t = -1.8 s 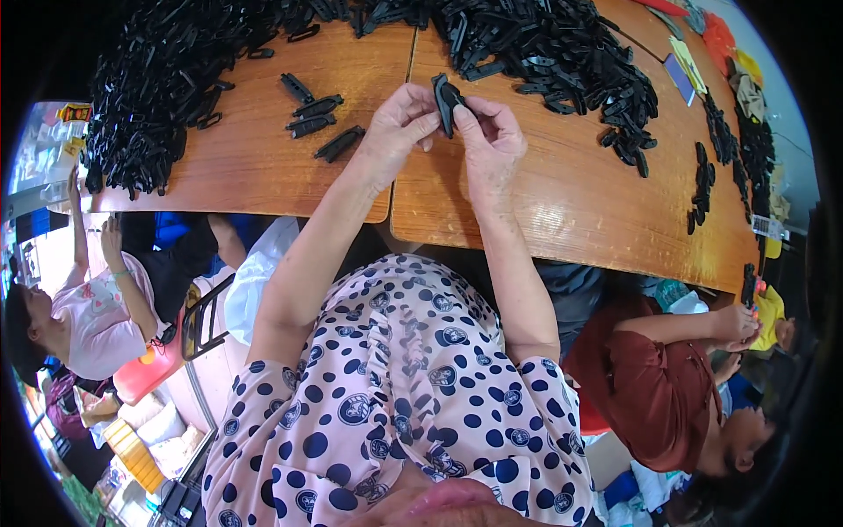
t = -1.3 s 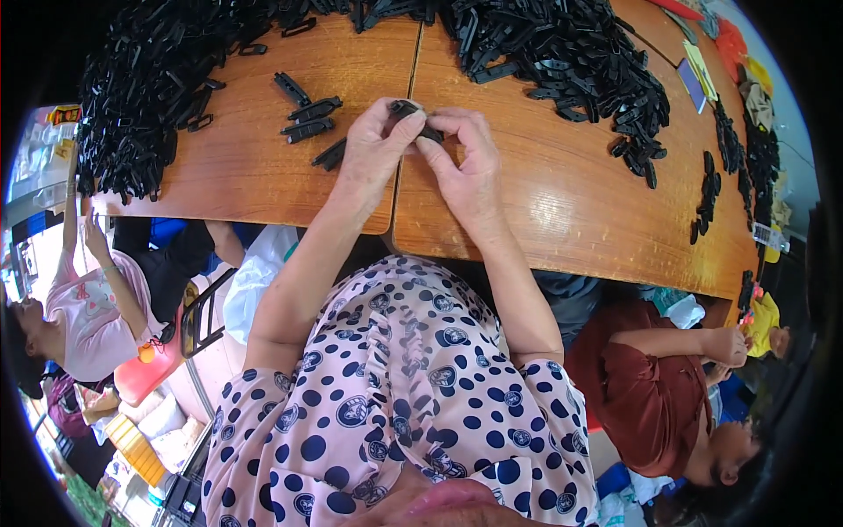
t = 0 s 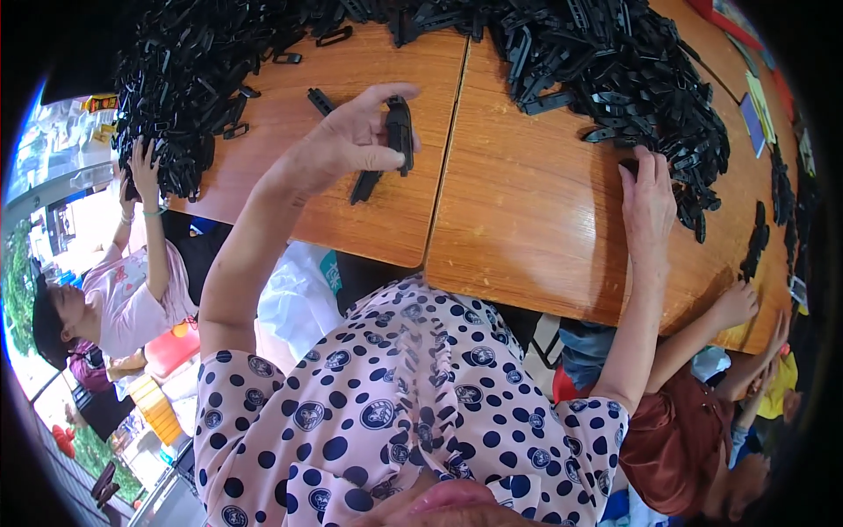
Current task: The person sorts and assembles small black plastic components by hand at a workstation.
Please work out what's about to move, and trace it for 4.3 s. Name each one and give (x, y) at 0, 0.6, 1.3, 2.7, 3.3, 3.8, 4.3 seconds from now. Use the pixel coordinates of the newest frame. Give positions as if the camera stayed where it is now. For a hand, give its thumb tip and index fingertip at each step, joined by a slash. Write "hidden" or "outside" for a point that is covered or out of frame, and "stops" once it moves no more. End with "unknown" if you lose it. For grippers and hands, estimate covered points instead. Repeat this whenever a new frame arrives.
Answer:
black plastic clip: (399, 134) (404, 159) (401, 175) hidden (386, 131) stops
small black plastic insert: (630, 167) (627, 163) (582, 172) hidden hidden hidden hidden
black plastic clip: hidden hidden hidden (418, 190) (438, 176) (425, 160) (414, 146)
left hand: (407, 164)/(419, 91) (397, 151)/(441, 117) (413, 162)/(434, 152) (403, 160)/(414, 170) (390, 156)/(435, 155) (426, 160)/(430, 135) (414, 141)/(417, 121)
right hand: (627, 167)/(636, 150) (630, 171)/(629, 155) (582, 177)/(587, 156) (420, 199)/(407, 178) (440, 185)/(445, 165) (426, 179)/(442, 158) (415, 180)/(431, 166)

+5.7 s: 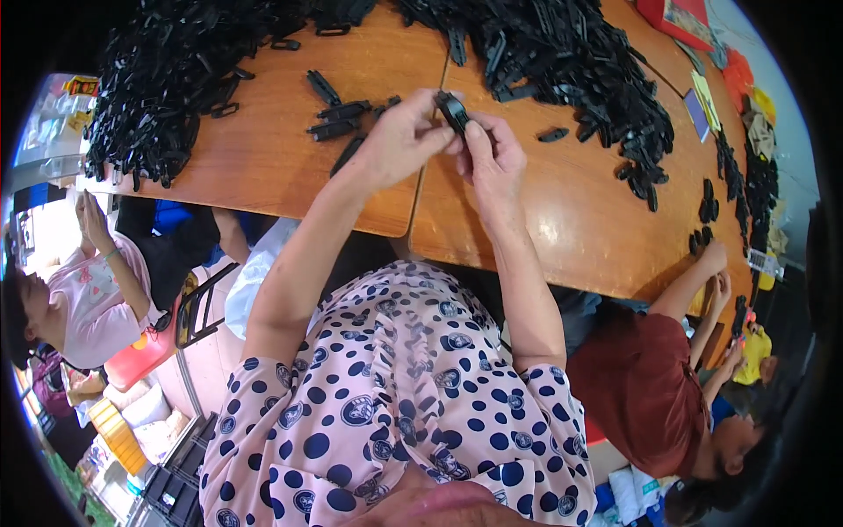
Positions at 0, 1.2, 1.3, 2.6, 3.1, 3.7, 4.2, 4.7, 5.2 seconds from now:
white woven sack: (257, 279) (257, 279) (257, 279) (257, 279) (297, 299) (284, 286) (291, 281) (283, 261) (301, 237)
bunch of assembled black clips: (339, 119) (338, 148) (332, 151) (318, 302) (290, 281) (285, 289) hidden hidden hidden
left hand: (451, 133)/(458, 106) (324, 117)/(318, 105) (315, 123)/(306, 114) (303, 286)/(310, 282) (307, 284)/(288, 282) (288, 288)/(283, 283) (274, 294)/(268, 290) (251, 267)/(252, 259) (252, 214)/(255, 209)
right hand: (470, 125)/(460, 119) (351, 176)/(331, 132) (344, 180)/(323, 142) (313, 298)/(302, 293) (309, 253)/(311, 244) (278, 210)/(282, 205) (312, 258)/(284, 253) (317, 239)/(301, 214) (362, 204)/(362, 180)

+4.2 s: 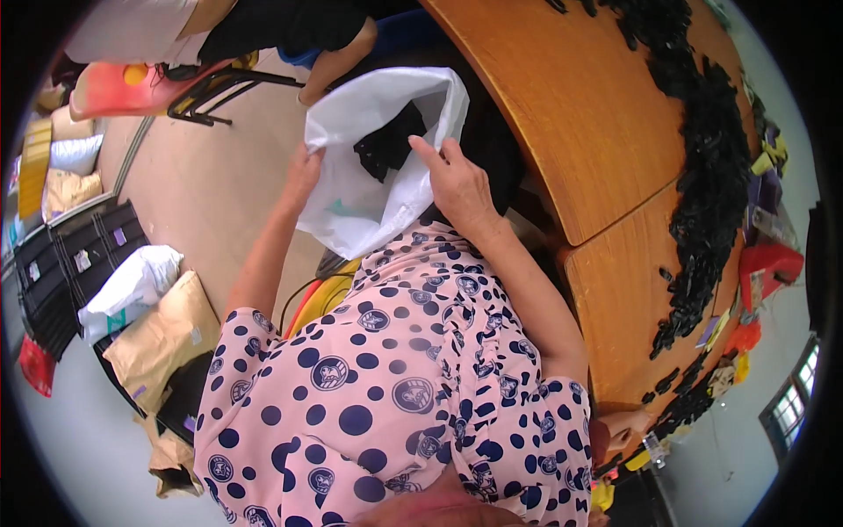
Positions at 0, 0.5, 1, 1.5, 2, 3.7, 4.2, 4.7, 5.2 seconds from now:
white woven sack: (379, 158) (394, 134) (419, 129) (454, 143) (442, 151) (653, 257) stops
black plastic clip: hidden hidden hidden hidden hidden (662, 140) (643, 234) (644, 250) (644, 249)
small black plastic insert: hidden hidden hidden hidden hidden (647, 296) (649, 294) (644, 262) hidden
left hand: (327, 147)/(320, 137) (346, 105)/(346, 97) (392, 61)/(390, 59) (433, 30)/(435, 37) (460, 117)/(463, 110) (657, 150)/(660, 132) (642, 243)/(652, 225) (636, 258)/(648, 241) (646, 254)/(654, 248)
right hand: (437, 165)/(423, 135) (456, 154)/(470, 122) (484, 156)/(498, 138) (514, 204)/(521, 188) (491, 200)/(507, 179) (643, 315)/(653, 305) (643, 307)/(657, 292) (635, 267)/(648, 270) (632, 263)/(640, 255)

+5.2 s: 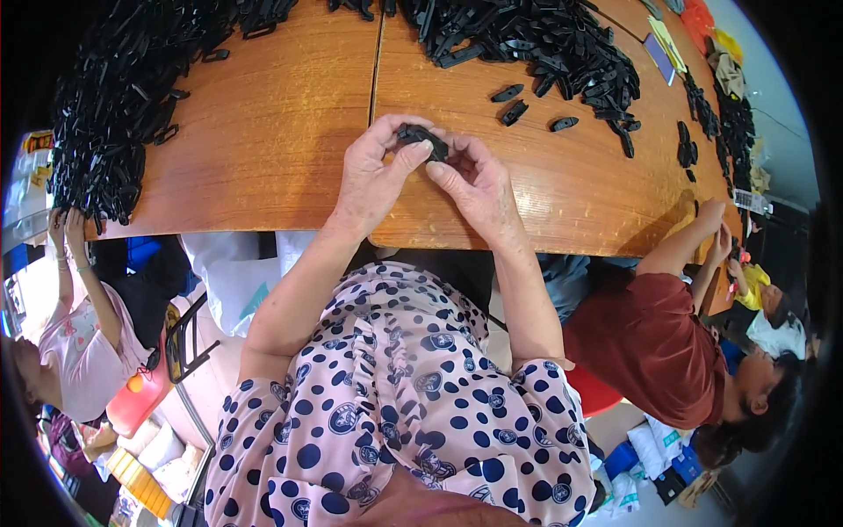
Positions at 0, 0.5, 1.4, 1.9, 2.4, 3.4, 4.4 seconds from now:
black plastic clip: hidden (329, 7) (414, 142) (464, 137) (457, 135) (385, 157) (232, 261)
small black plastic insert: (564, 124) (566, 134) (460, 154) hidden hidden hidden hidden
left hand: (426, 145)/(427, 129) (323, 22)/(329, 10) (439, 112)/(443, 116) (450, 134)/(459, 126) (443, 131)/(447, 117) (399, 163)/(400, 139) (222, 254)/(218, 243)
right hand: (428, 168)/(441, 142) (576, 139)/(580, 116) (471, 159)/(464, 132) (475, 152)/(475, 132) (488, 141)/(477, 134) (405, 175)/(413, 158) (521, 122)/(516, 100)

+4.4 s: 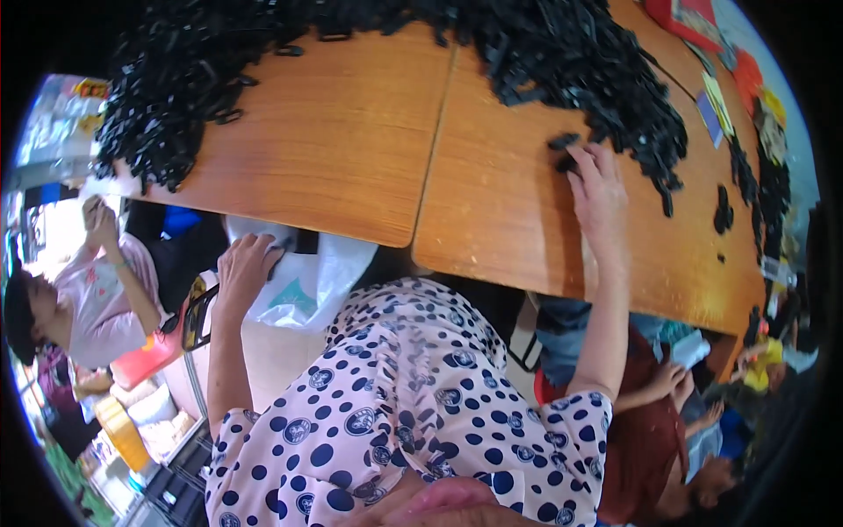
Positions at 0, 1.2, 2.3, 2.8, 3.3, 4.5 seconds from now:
small black plastic insert: (566, 163) (423, 165) hidden hidden hidden hidden
small black plastic insert: (562, 141) (562, 141) (556, 140) (549, 142) (568, 162) (572, 192)
black plastic clip: hidden hidden hidden hidden (417, 142) (351, 78)
black plastic loop: hidden hidden hidden hidden (402, 161) (352, 102)
left hand: (268, 249)/(265, 237) (400, 157)/(412, 134) (337, 6)/outside (420, 57)/(434, 39) (397, 163)/(397, 143) (361, 84)/(368, 67)
right hand: (575, 172)/(574, 151) (437, 160)/(420, 147) (546, 150)/(564, 123) (554, 164)/(553, 142) (567, 173)/(569, 161) (571, 197)/(580, 185)

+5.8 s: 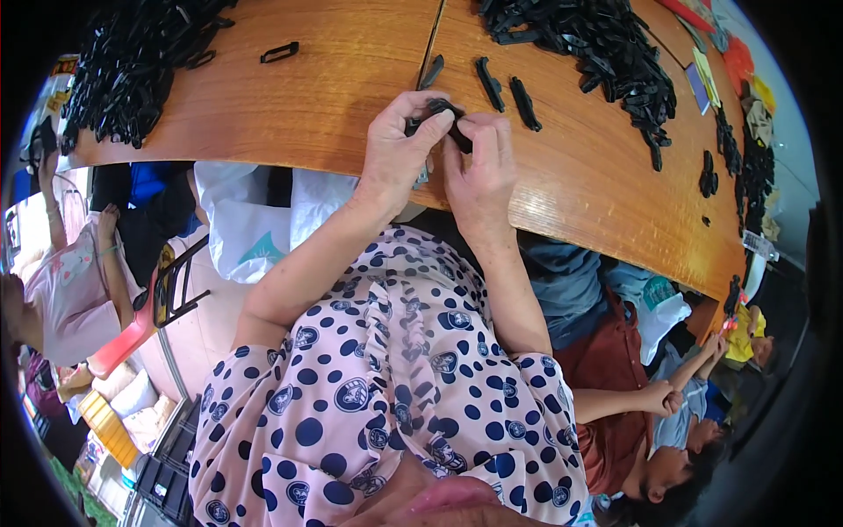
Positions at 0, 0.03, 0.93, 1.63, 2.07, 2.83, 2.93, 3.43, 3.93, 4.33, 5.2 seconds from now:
black plastic clip: (437, 116) (436, 116) (366, 137) (282, 207) hidden hidden hidden hidden hidden hidden hidden
long black clip base: (474, 138) (474, 138) (474, 138) (474, 138) (485, 137) (508, 126) stops
black plastic clip: outside outside outside outside outside outside outside outside (471, 79) (466, 115) (491, 113)
small black plastic insert: hidden hidden hidden hidden hidden hidden hidden (616, 110) (508, 102) hidden hidden
left hand: (449, 113)/(447, 99) (447, 112)/(447, 97) (357, 131)/(364, 115) (250, 190)/(247, 171) (256, 173)/(251, 171) (347, 30)/(353, 16) (368, 8)/outside (367, 1)/outside (458, 52)/(467, 69) (459, 83)/(462, 111) (472, 119)/(474, 101)
right hand: (452, 134)/(464, 128) (451, 135)/(463, 129) (380, 170)/(413, 120) (368, 213)/(379, 173) (489, 147)/(501, 127) (508, 143)/(514, 127) (528, 131)/(535, 121) (612, 110)/(620, 105) (520, 118)/(521, 94) (474, 133)/(477, 119) (460, 151)/(477, 143)

